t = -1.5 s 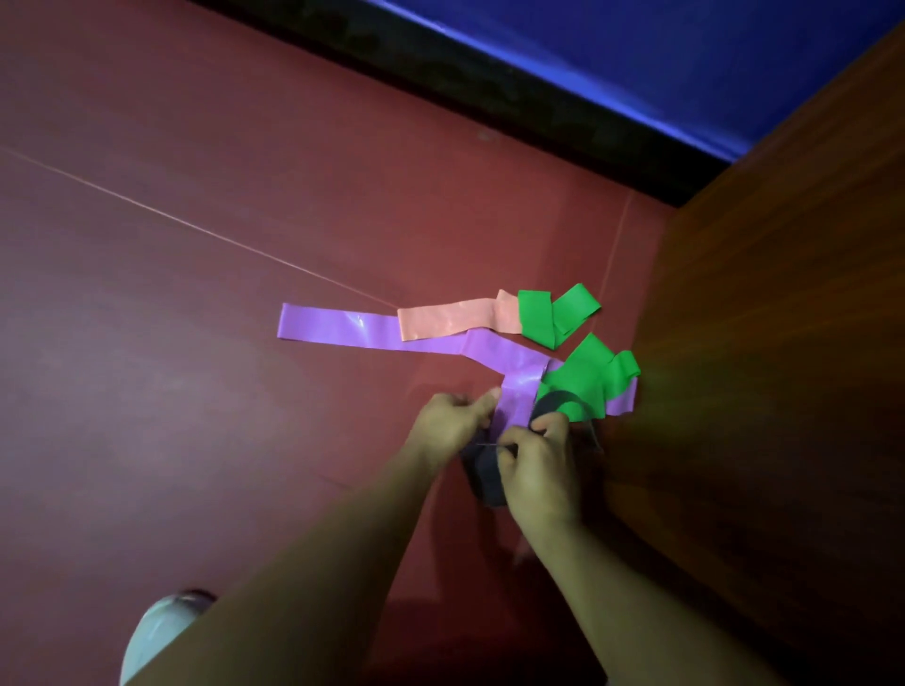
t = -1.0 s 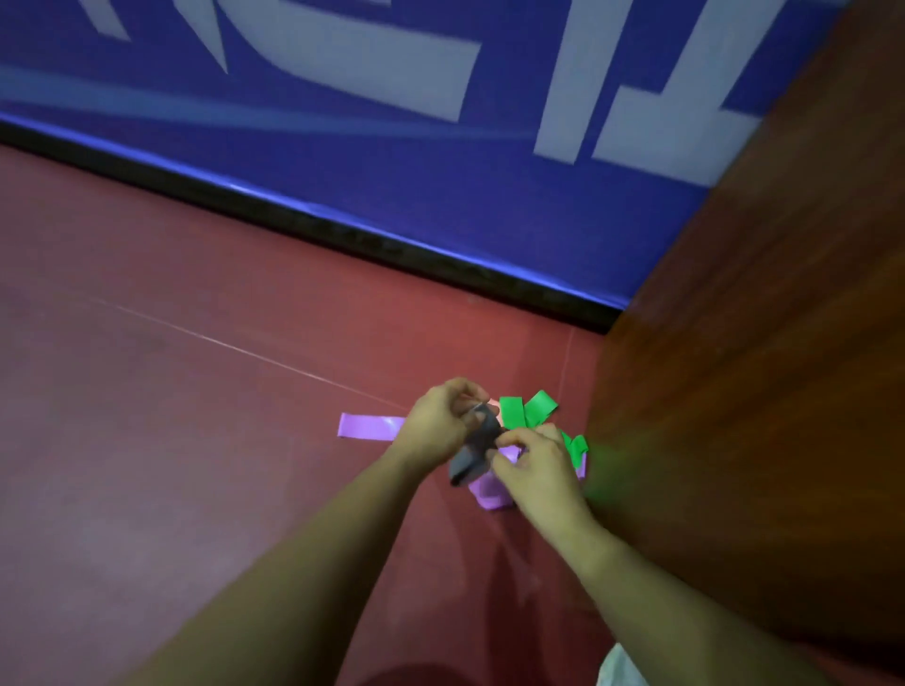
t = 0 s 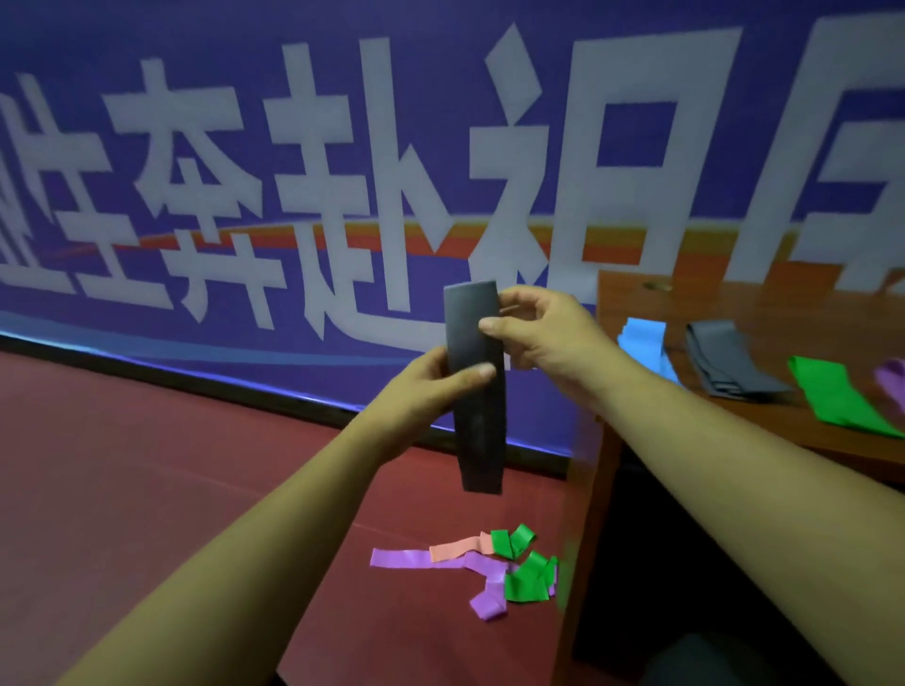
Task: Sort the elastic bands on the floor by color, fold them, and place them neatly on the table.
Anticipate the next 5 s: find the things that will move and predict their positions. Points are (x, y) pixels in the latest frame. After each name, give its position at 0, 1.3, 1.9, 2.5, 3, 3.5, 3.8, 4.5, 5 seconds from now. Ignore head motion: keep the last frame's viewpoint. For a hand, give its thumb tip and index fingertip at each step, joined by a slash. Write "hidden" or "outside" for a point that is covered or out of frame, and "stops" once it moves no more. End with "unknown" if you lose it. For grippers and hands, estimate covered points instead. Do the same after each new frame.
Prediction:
gray elastic band: (477, 389) (478, 344) (534, 371) (468, 347) (472, 389) (532, 412) (614, 409) (775, 305) (739, 358)
left hand: (491, 370)/(492, 354) (457, 320)/(513, 348) (557, 382)/(550, 373) (436, 330)/(474, 324) (423, 319)/(490, 334) (524, 314)/(581, 376) (624, 302)/(693, 364) (753, 316)/(762, 334) (740, 374)/(723, 353)
right hand: (481, 323)/(479, 316) (553, 259)/(549, 258) (559, 260)/(551, 257) (556, 351)/(547, 352) (481, 457)/(489, 463) (559, 336)/(564, 323) (633, 346)/(632, 344) (795, 260)/(804, 250) (731, 322)/(730, 318)

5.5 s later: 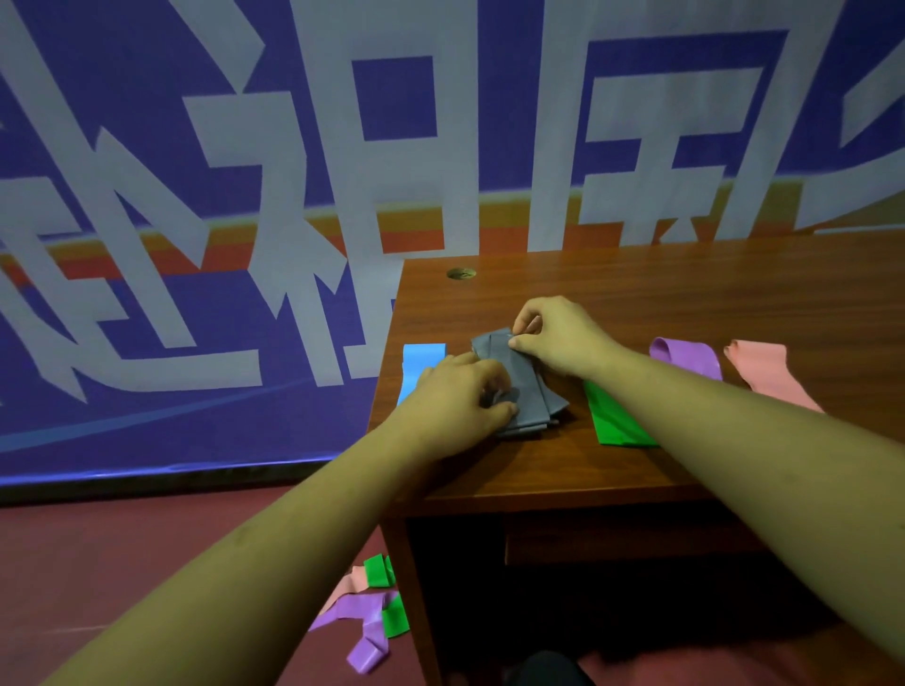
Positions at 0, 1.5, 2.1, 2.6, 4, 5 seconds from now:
purple elastic band: (325, 618) (325, 618) (325, 618) (290, 643) (197, 526) (187, 501)
left hand: (516, 401)/(508, 384) (173, 609)/(168, 614) (212, 644)/(205, 648) (234, 654)/(227, 664) (94, 476)/(79, 487) (103, 579)/(166, 543)
right hand: (508, 340)/(515, 337) (279, 553)/(285, 548) (300, 605)/(307, 600) (287, 622)/(285, 609) (118, 437)/(126, 441) outside

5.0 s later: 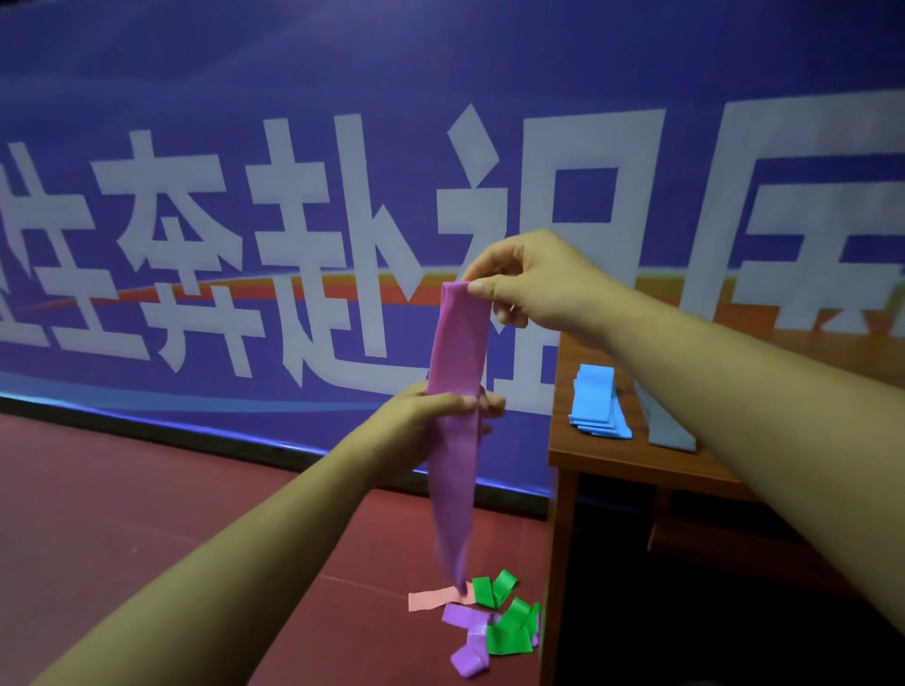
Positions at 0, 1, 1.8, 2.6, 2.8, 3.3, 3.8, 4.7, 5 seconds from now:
purple elastic band: (455, 417) (416, 383) (471, 432) (716, 367) (800, 359) outside (869, 431) (839, 408) (839, 408)
left hand: (480, 407)/(496, 406) (370, 349)/(431, 354) (447, 346)/(509, 387) (718, 361)/(727, 377) (775, 373)/(785, 380) (893, 436)/(861, 417) (850, 452)/(834, 439) (522, 372)/(514, 372) (402, 420)/(394, 425)
right hand: (470, 283)/(462, 287) (492, 383)/(492, 365) (512, 401)/(516, 401) (721, 308)/(723, 314) (805, 301)/(803, 308) (887, 351)/(888, 356) (829, 391)/(830, 397) (604, 347)/(609, 346) (456, 395)/(456, 390)

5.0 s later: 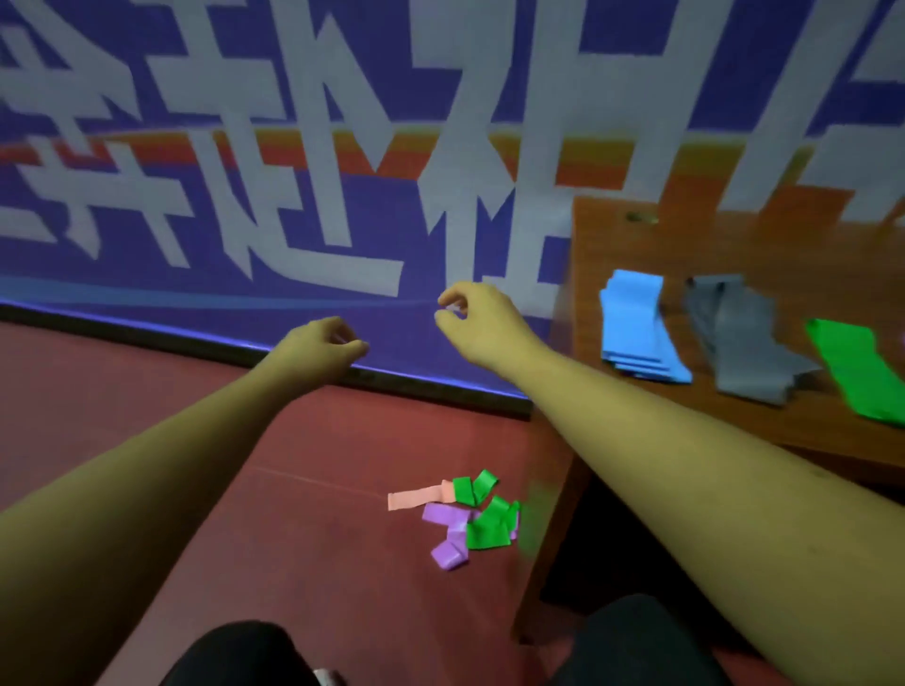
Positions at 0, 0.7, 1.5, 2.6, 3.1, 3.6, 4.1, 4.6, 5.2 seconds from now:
purple elastic band: (452, 546) (452, 546) (453, 544) (395, 436) (441, 389) (509, 348) (485, 347) (457, 375) (606, 442)
left hand: (366, 345)/(357, 350) (382, 495)/(380, 501) (439, 557)/(441, 559) (374, 361)/(382, 358) (482, 427)/(509, 416) (507, 316)/(551, 366) (416, 235)/(496, 246) (399, 237)/(518, 268) (641, 281)/(711, 385)
right hand: (441, 312)/(441, 304) (452, 501)/(453, 502) (452, 571)/(450, 563) (402, 357)/(400, 357) (485, 164)/(490, 165) (783, 34)/(718, 111) (550, 396)/(550, 386) (487, 442)/(519, 442) (667, 329)/(654, 335)

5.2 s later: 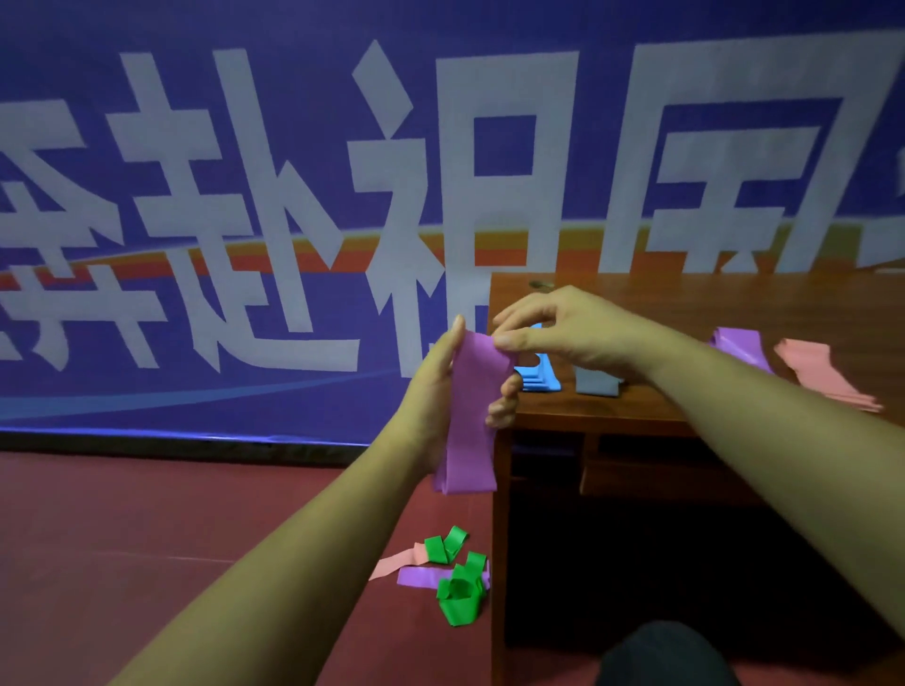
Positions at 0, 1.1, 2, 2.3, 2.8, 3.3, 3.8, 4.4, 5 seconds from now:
purple elastic band: (474, 410) (771, 326) (757, 353) stops
purple elastic band: (427, 577) (427, 577) (427, 577) (427, 577) (427, 577) (427, 577) (427, 577) (425, 576) (384, 516)
left hand: (474, 315)/(526, 369) (737, 363)/(733, 353) (749, 357)/(739, 360) (664, 315)/(655, 317) (348, 381)/(345, 384) (311, 491)/(305, 490) (369, 557)/(365, 554) (400, 582)/(393, 576) (369, 507)/(367, 504)
right hand: (494, 340)/(492, 345) (782, 280)/(779, 283) (749, 324)/(743, 325) (734, 296)/(728, 294) (459, 324)/(454, 326) (384, 471)/(385, 470) (427, 554)/(434, 555) (427, 579)/(436, 562) (389, 531)/(398, 530)

